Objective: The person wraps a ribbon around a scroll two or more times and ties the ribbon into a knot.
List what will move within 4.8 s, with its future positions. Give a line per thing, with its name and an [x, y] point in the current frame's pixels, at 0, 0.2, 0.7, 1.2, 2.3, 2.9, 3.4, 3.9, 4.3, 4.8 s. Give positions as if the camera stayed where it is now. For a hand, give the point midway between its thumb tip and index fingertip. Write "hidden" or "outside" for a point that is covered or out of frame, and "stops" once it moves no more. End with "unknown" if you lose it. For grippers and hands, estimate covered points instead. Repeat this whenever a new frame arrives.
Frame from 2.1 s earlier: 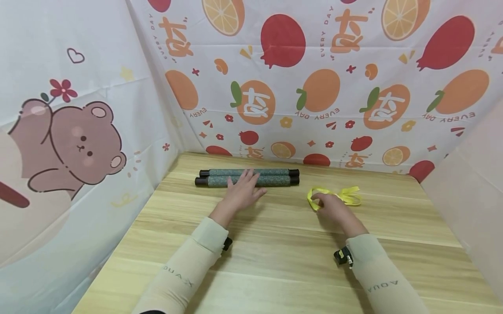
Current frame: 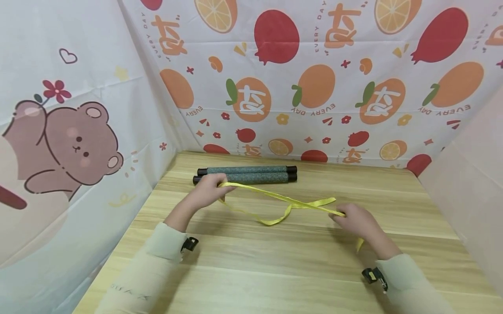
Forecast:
yellow ribbon: [284, 200] [279, 196] [278, 202] [298, 210] [296, 217] stops
left hand: [216, 190] [202, 181] [185, 176] [173, 183] [160, 192] [185, 202] [195, 209] [199, 209] [207, 211] [208, 212]
right hand: [324, 220] [333, 220] [375, 223] [405, 227] unknown

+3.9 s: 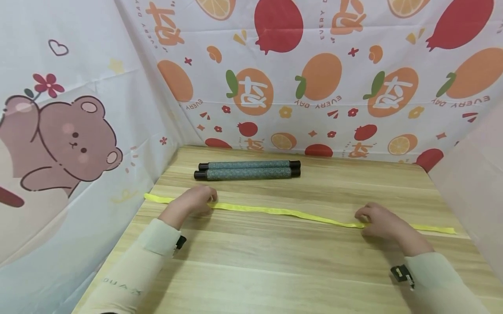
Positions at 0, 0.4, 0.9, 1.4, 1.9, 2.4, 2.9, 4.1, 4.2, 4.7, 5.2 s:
green scroll with black ends: [248, 170] [248, 170] [248, 170] [248, 170] [248, 170] [248, 171] [247, 171] [253, 172] [255, 174] [264, 184] [279, 192]
left hand: [199, 206] [208, 207] [208, 208] [221, 191] [236, 171] [243, 169] [246, 169] [247, 173] [248, 175] [258, 190] [272, 196]
right hand: [346, 227] [319, 224] [282, 220] [282, 219] [285, 218] [292, 220] [298, 223] [301, 223] [301, 222] [292, 212] [279, 206]

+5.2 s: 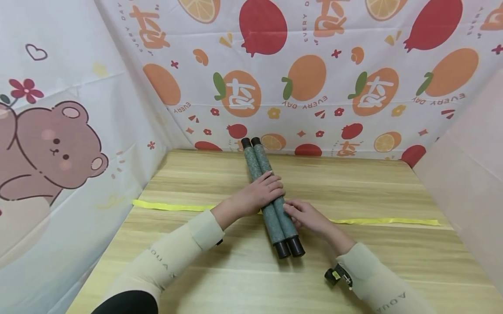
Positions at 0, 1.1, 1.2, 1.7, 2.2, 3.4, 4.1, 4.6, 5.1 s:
green scroll with black ends: [269, 192] [275, 196] [276, 196] [277, 195] [274, 197] [280, 214] [282, 216] stops
left hand: [263, 197] [268, 198] [266, 195] [248, 167] [257, 162] [268, 172] [267, 178] [267, 184] [268, 189]
right hand: [270, 206] [259, 215] [260, 214] [261, 218] [259, 221] [265, 208] [273, 204] [276, 206] [276, 207]

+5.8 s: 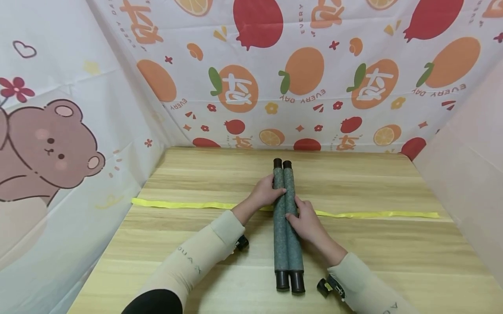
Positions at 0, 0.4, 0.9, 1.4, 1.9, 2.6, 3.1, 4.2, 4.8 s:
yellow ribbon: [286, 210] [286, 210] [286, 210] [286, 210] [286, 210] [284, 211] [284, 211] [298, 207] [297, 207]
left hand: [270, 184] [269, 190] [268, 190] [257, 199] [237, 208] [225, 212] [229, 197] [241, 178] [252, 171]
right hand: [279, 205] [278, 207] [278, 207] [284, 205] [296, 207] [306, 217] [311, 210] [319, 182] [305, 182]

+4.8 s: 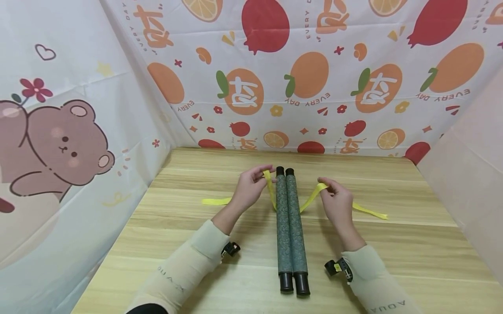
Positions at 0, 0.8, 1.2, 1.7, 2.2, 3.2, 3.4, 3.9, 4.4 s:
yellow ribbon: [301, 208] [304, 197] [299, 184] [289, 189] [293, 180] [294, 184] [290, 182] [290, 183] [291, 186]
left hand: [257, 172] [282, 181] [291, 185] [289, 176] [283, 167] [280, 175] [275, 174] [264, 173] [241, 170]
right hand: [309, 183] [297, 170] [285, 167] [290, 164] [288, 181] [289, 188] [289, 193] [311, 185] [328, 187]

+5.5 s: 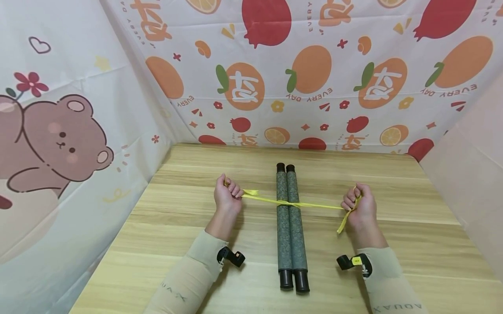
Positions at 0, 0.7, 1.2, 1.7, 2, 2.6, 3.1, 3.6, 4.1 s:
left hand: [212, 178] [207, 179] [207, 178] [199, 172] [183, 167] [158, 173] [138, 167] [184, 159] [235, 176]
right hand: [346, 189] [351, 193] [350, 194] [358, 195] [363, 194] [380, 199] [384, 197] [350, 192] [318, 192]

